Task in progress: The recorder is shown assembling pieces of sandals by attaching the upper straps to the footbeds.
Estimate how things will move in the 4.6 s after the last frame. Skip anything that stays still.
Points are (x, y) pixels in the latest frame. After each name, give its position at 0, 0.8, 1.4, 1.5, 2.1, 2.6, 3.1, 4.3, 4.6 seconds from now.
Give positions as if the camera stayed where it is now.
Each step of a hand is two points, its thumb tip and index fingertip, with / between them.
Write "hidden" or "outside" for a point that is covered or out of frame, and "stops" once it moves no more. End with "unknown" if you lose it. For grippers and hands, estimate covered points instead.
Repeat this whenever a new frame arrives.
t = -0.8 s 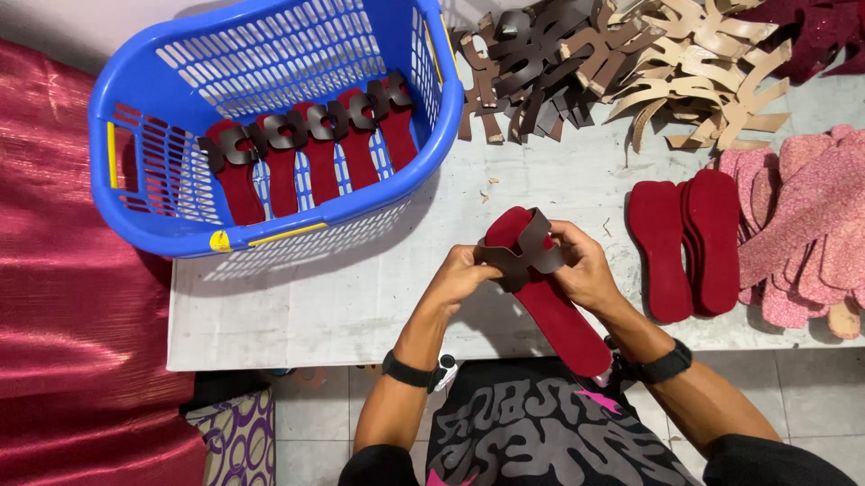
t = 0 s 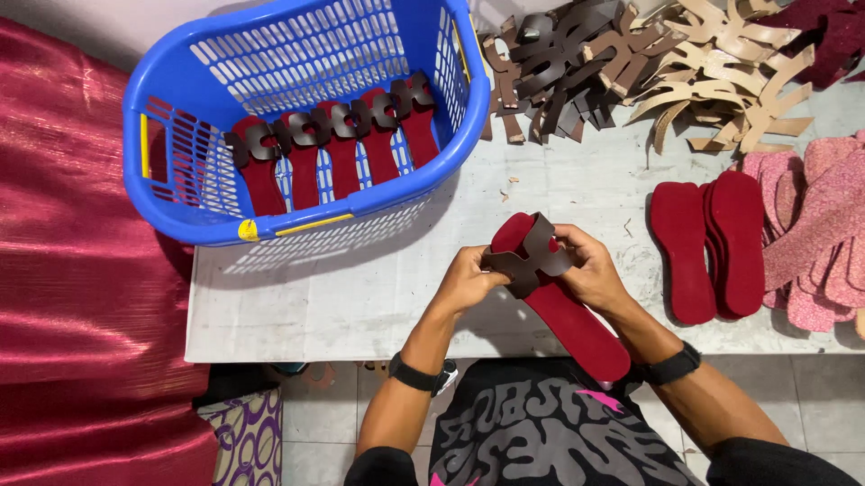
red sandal with dark brown strap: (557, 297) (567, 294) (618, 270) (630, 269) (632, 260) (552, 249) (388, 189) (334, 127) (335, 147)
left hand: (510, 280)/(517, 261) (516, 281)/(524, 268) (569, 256)/(577, 250) (581, 256)/(590, 249) (587, 250)/(588, 242) (497, 240)/(499, 228) (322, 171)/(323, 145) (297, 95)/(303, 74) (305, 118)/(311, 101)
right hand: (544, 259)/(539, 233) (549, 259)/(543, 230) (608, 230)/(601, 205) (617, 228)/(609, 202) (616, 222)/(605, 201) (535, 217)/(516, 181) (354, 94)/(343, 98) (331, 70)/(326, 75) (330, 95)/(326, 93)

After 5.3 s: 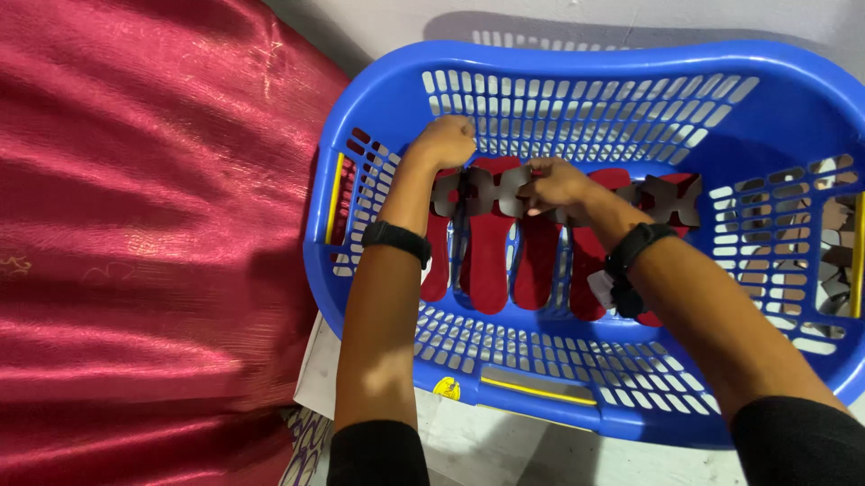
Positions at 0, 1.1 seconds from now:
red sandal with dark brown strap: (489, 235) (505, 315)
left hand: (463, 143)/(467, 142) (582, 149)/(592, 134)
right hand: (521, 191)/(516, 182) (672, 148)/(643, 117)

